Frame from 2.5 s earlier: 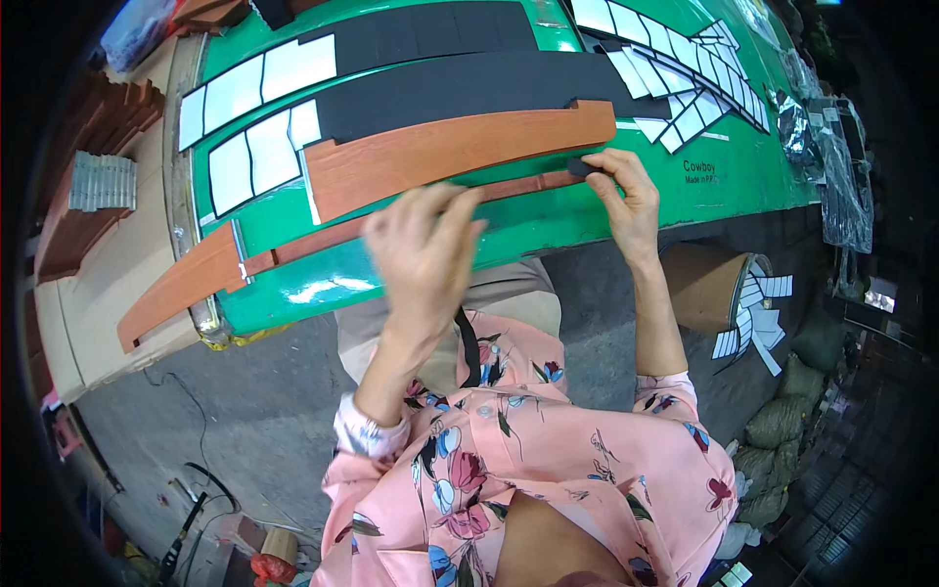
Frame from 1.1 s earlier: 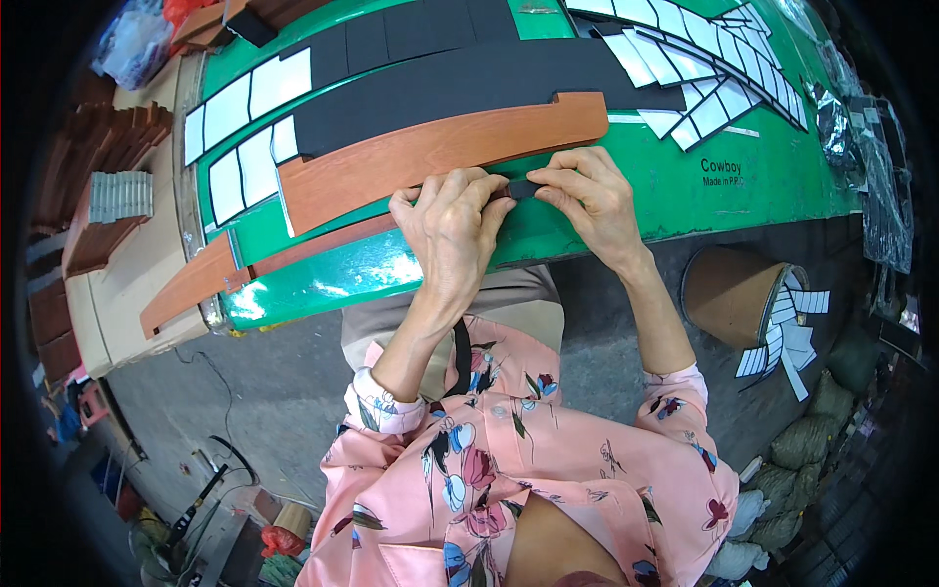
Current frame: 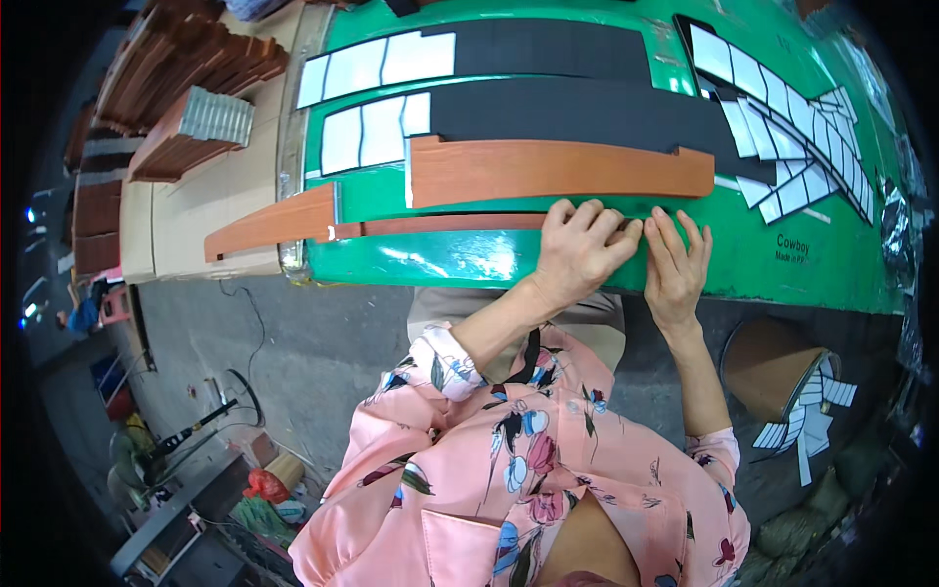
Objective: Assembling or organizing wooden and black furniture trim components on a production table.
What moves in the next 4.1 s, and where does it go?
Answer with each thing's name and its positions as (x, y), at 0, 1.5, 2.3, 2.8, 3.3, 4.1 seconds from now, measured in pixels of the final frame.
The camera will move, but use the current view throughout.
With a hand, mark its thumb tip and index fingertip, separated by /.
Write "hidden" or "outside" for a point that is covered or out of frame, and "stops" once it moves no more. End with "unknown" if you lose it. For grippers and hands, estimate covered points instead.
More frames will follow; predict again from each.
curved wooden trim piece with metal end: (491, 222) (482, 227) (484, 235) (498, 234) (539, 229) (531, 229)
small black adhesive pad: (634, 225) hidden (649, 228) (627, 224) (604, 225) (592, 222)
small black adhesive pad: (418, 138) (428, 152) (431, 212) (429, 241) (422, 250) (421, 248)
left hand: (620, 240)/(635, 225) (381, 260)/(361, 244) (430, 252)/(414, 233) (436, 252)/(420, 232) stops
right hand: (652, 249)/(646, 222) (447, 157)/(439, 140) (454, 222)/(453, 199) (459, 248)/(444, 222) (449, 264)/(438, 236) (449, 261)/(436, 235)

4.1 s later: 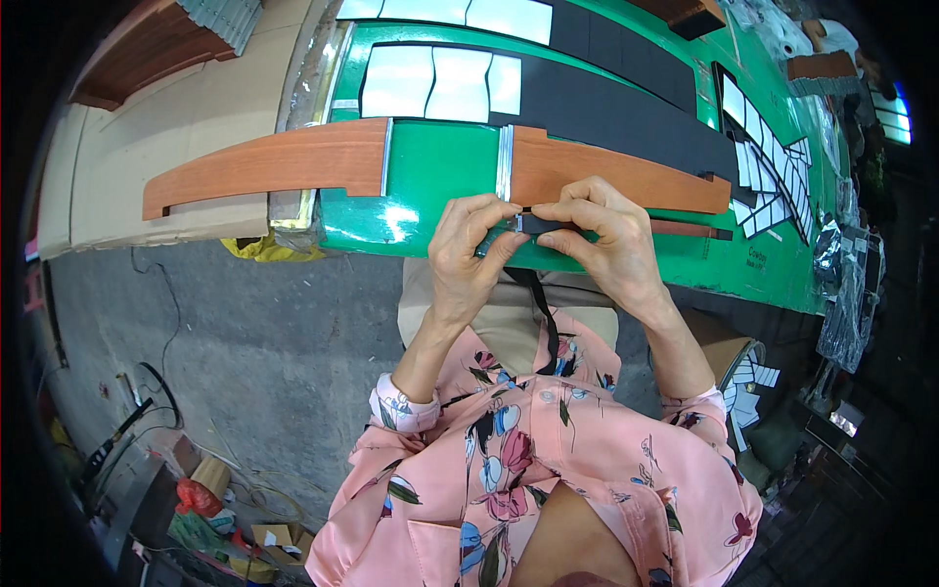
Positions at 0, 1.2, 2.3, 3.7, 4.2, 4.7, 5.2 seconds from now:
curved wooden trim piece with metal end: (657, 226) (651, 227) (640, 222) (609, 189) (656, 193) (628, 182) (628, 182)
curved wooden trim piece with metal end: (261, 161) (261, 161) (261, 161) (265, 163) (144, 283) (590, 245) (612, 232)
small black adhesive pad: (543, 225) (532, 221) (520, 217) hidden hidden hidden hidden
left hand: (520, 233)/(513, 207) (518, 229)/(508, 204) (504, 227)/(536, 214) (292, 191)/(312, 124) (153, 284)/(86, 175) (528, 259)/(490, 231) (492, 242)/(486, 208)
right hand: (547, 242)/(544, 211) (548, 241)/(552, 209) (551, 245)/(545, 210) (739, 216)/(743, 203) (714, 240)/(721, 219) (661, 269)/(658, 246) (665, 192)/(663, 169)

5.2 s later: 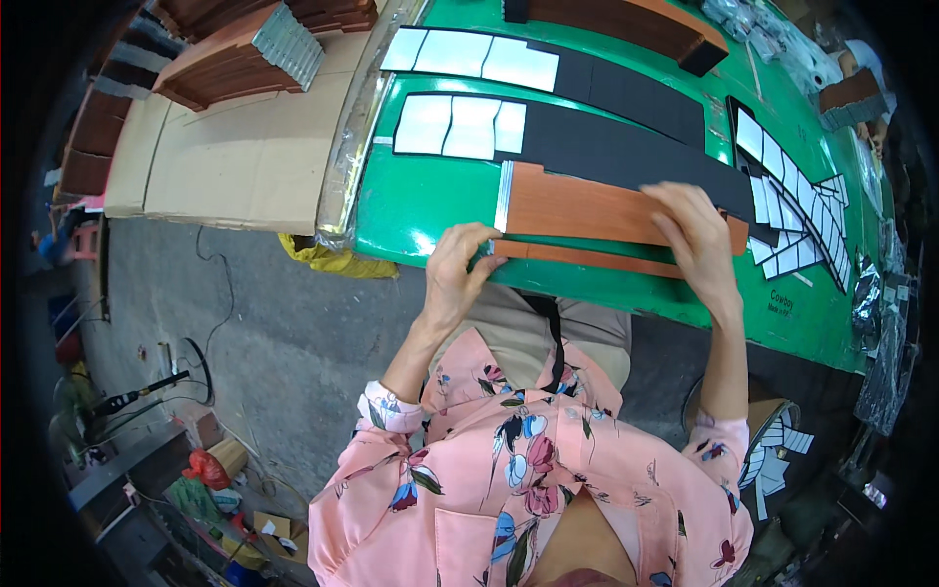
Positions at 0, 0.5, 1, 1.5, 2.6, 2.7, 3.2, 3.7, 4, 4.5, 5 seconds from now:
curved wooden trim piece with metal end: (609, 261) (614, 265) (614, 265) (614, 265) (648, 264) (647, 264) (644, 264) (644, 263) (643, 262) (639, 262) (628, 263)
small black adhesive pad: (508, 156) (515, 157) (517, 132) (514, 134) (532, 251) (526, 253) (518, 244) stops
left hand: (496, 262)/(489, 231) (481, 252)/(489, 210) (485, 145)/(497, 131) (484, 148)/(499, 133) (505, 258)/(498, 227) (505, 256)/(498, 227) (507, 257)/(503, 233) (508, 257)/(504, 233) (507, 257)/(503, 233) (507, 256)/(501, 233) (494, 260)/(510, 246)
right hand: (652, 218)/(647, 196) (515, 164)/(523, 161) (521, 143)/(525, 131) (521, 142)/(528, 133) (535, 266)/(536, 242) (529, 266)/(530, 242) (523, 264)/(525, 238) (523, 263)/(523, 237) (522, 262)/(522, 236) (531, 261)/(533, 228) (540, 268)/(527, 245)

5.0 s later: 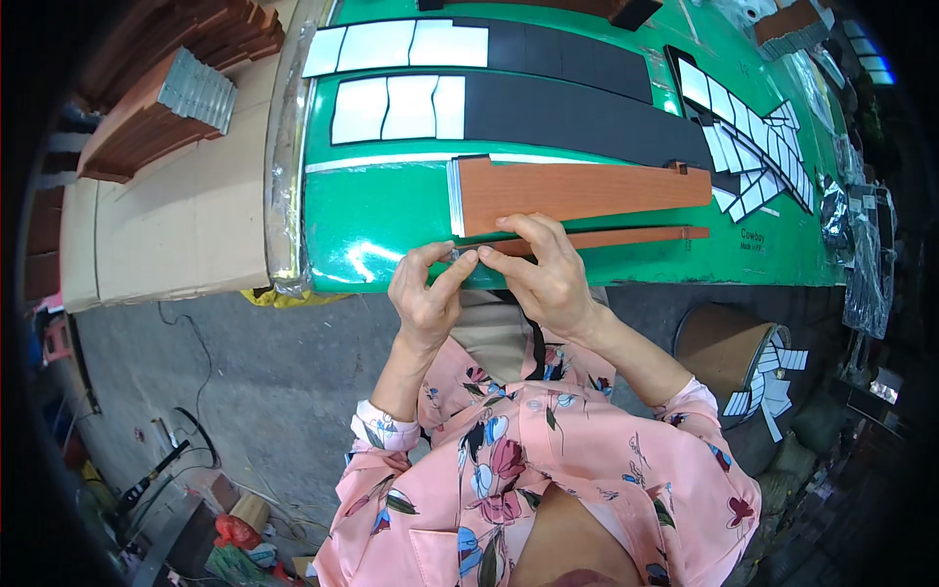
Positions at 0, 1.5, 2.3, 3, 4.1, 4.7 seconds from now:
curved wooden trim piece with metal end: (594, 239) (579, 246) (517, 240) (517, 243) (528, 242) (526, 241)
small black adhesive pad: (474, 254) (476, 256) (452, 250) (453, 247) (476, 247) (468, 246)
small black adhesive pad: (469, 23) (541, 16) (719, 253) (697, 243) stops
left hand: (459, 270)/(472, 254) (459, 270)/(466, 252) (644, 259)/(654, 234) (646, 252)/(651, 234) (651, 251)/(661, 234) (649, 253)/(668, 240)
right hand: (509, 269)/(490, 251) (545, 15)/(531, 20) (694, 254)/(692, 240) (670, 250)/(675, 234) stops

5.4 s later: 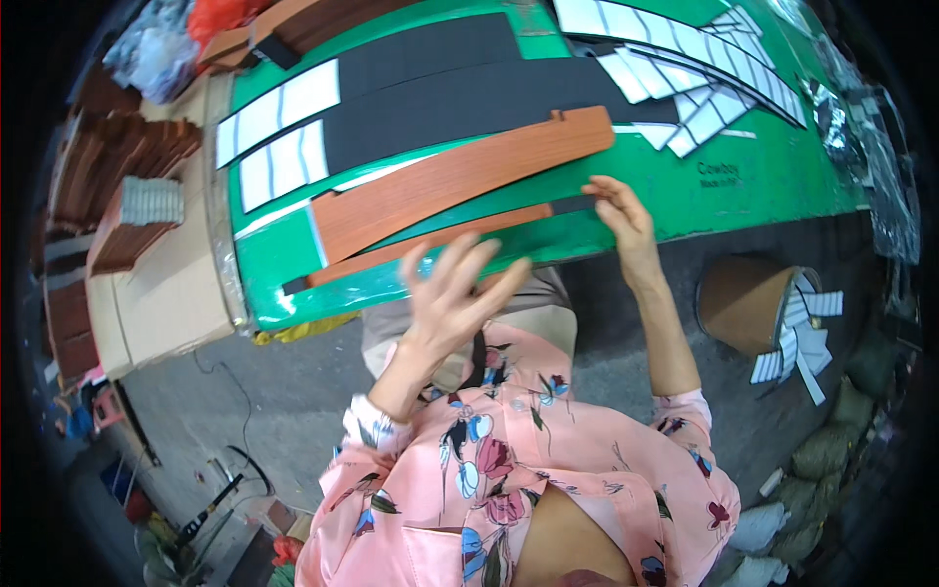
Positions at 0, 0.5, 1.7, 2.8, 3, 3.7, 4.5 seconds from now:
curved wooden trim piece with metal end: (433, 239) (444, 233) (485, 242) hidden hidden hidden hidden
stack of curved wooden trim pieces: (456, 157) (456, 157) (476, 216) (449, 193) (451, 180) (464, 219) (470, 285)
small black adhesive pad: (295, 286) (310, 275) (338, 272) hidden hidden hidden hidden
small black adhesive pad: (572, 204) (583, 204) (625, 189) hidden hidden hidden hidden
left hand: (485, 273)/(507, 260) (318, 281)/(303, 265) (357, 291)/(322, 227) (329, 277)/(300, 215) (318, 255)/(295, 219) (303, 265)/(310, 255) (339, 323)/(336, 303)
right hand: (599, 204)/(592, 181) (610, 199)/(599, 183) (621, 214)/(617, 149) (603, 200)/(597, 135) (608, 190)/(607, 143) (620, 173)/(611, 168) (621, 263)/(613, 242)

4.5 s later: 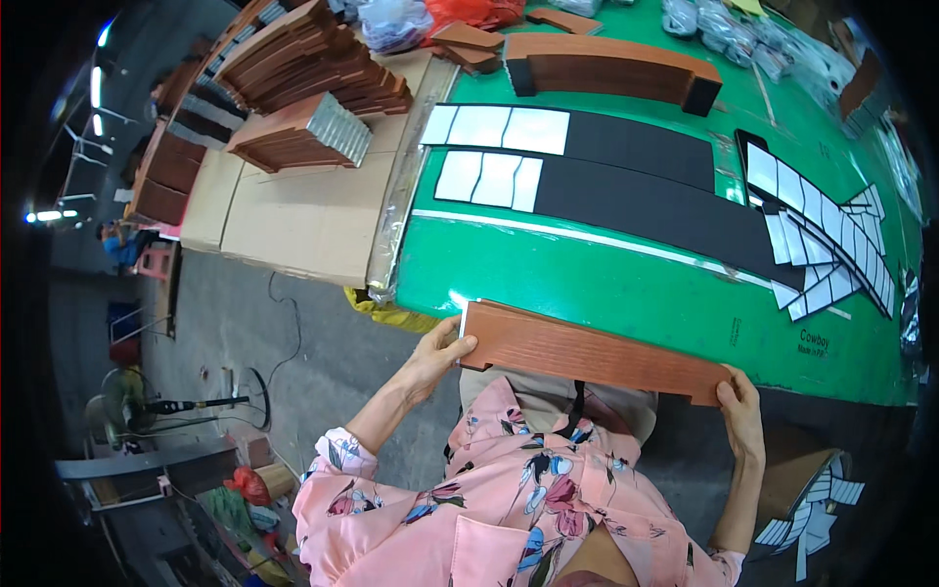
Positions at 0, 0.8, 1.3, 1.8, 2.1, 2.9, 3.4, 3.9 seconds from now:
stack of curved wooden trim pieces: (599, 357) (604, 288) (598, 295) (610, 113) (604, 39) (605, 43) (611, 44) (613, 39)
left hand: (474, 337)/(470, 317) (486, 303)/(482, 245) (482, 308)/(479, 255) (457, 110)/(466, 115) (484, 27)/(481, 49) (490, 33)/(488, 49) (492, 31)/(492, 47) (500, 31)/(509, 42)
right hand: (717, 385)/(715, 367) (714, 338)/(733, 280) (706, 339)/(728, 283) (763, 150)/(754, 137) (732, 45)/(730, 70) (723, 49)/(722, 74) (720, 53)/(723, 82) (743, 70)/(735, 83)

